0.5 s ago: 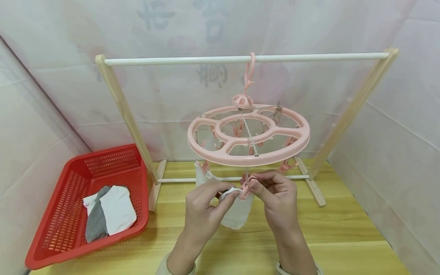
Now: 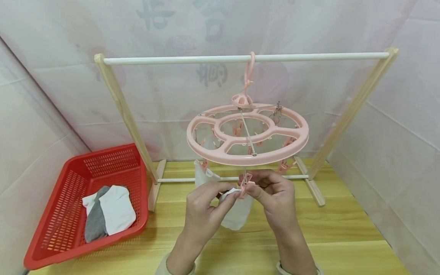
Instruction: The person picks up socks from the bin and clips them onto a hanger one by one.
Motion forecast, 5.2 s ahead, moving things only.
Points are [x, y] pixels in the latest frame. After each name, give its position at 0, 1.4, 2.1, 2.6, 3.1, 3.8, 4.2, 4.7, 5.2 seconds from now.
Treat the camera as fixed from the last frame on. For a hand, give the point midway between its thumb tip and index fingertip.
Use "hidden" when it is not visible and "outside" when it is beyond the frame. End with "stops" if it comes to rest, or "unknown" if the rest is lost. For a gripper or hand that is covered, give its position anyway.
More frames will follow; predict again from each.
white sock: [236, 211] [249, 207] [227, 215] stops
left hand: [245, 193] [239, 156] [225, 158] [226, 160] [228, 163] [249, 167] [240, 164] stops
right hand: [254, 182] [252, 178] [302, 166] [293, 156] [283, 164] [269, 171] [271, 173] [263, 180] [249, 178]

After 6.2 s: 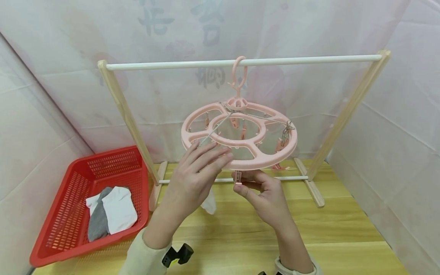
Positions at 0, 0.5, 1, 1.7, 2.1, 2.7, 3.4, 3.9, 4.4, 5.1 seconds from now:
left hand: [232, 163] [192, 165] [146, 170] [128, 185] [126, 196] [130, 210] [132, 208] [129, 205] unknown

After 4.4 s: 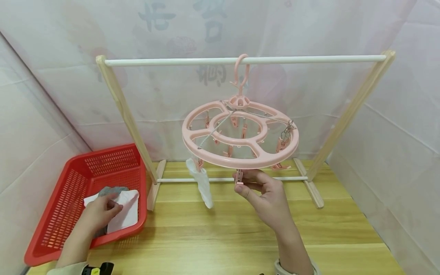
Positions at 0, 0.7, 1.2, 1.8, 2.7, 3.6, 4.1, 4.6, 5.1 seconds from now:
white sock: [124, 208] [125, 208] [120, 206] [124, 190] [151, 203] [196, 210] [204, 209] [213, 204] [220, 206]
right hand: [243, 183] [243, 183] [244, 183] [243, 183] [244, 184] [246, 181] [247, 181] [248, 179] [256, 175]

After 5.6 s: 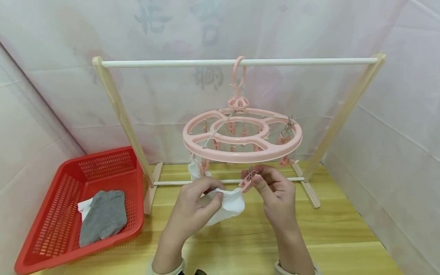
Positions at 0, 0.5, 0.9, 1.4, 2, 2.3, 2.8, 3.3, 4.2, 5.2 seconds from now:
white sock: [228, 205] [235, 206] [236, 205] [236, 203] [236, 204] [236, 205] [236, 206] [238, 210] [232, 209] [223, 200]
left hand: [228, 194] [237, 195] [238, 193] [237, 191] [239, 191] [239, 191] [239, 192] [240, 182] [240, 163] [226, 163]
right hand: [260, 174] [259, 175] [257, 177] [256, 179] [254, 179] [252, 179] [250, 179] [249, 180] [242, 183] [286, 160]

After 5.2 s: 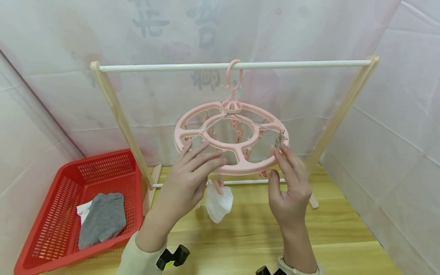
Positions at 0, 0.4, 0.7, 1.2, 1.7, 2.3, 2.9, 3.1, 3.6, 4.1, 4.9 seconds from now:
left hand: [222, 165] [219, 166] [222, 166] [238, 174] [239, 167] [229, 163] [230, 162] [230, 163] [230, 164] [228, 163] [174, 167]
right hand: [281, 162] [276, 162] [273, 163] [263, 168] [254, 173] [268, 181] [244, 184] [242, 186] [241, 186] stops

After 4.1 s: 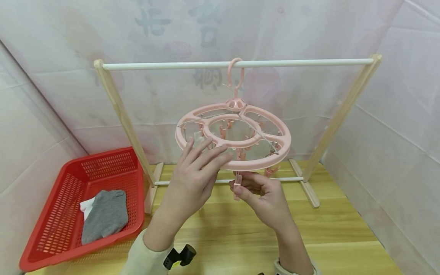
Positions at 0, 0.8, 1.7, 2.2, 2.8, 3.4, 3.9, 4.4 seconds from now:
gray sock: [106, 216] [106, 216] [106, 216] [106, 216] [112, 213] [114, 209] [119, 212] [120, 212]
left hand: [231, 161] [177, 165] [128, 184] [124, 195] [120, 205] [126, 214] [125, 212] [122, 208]

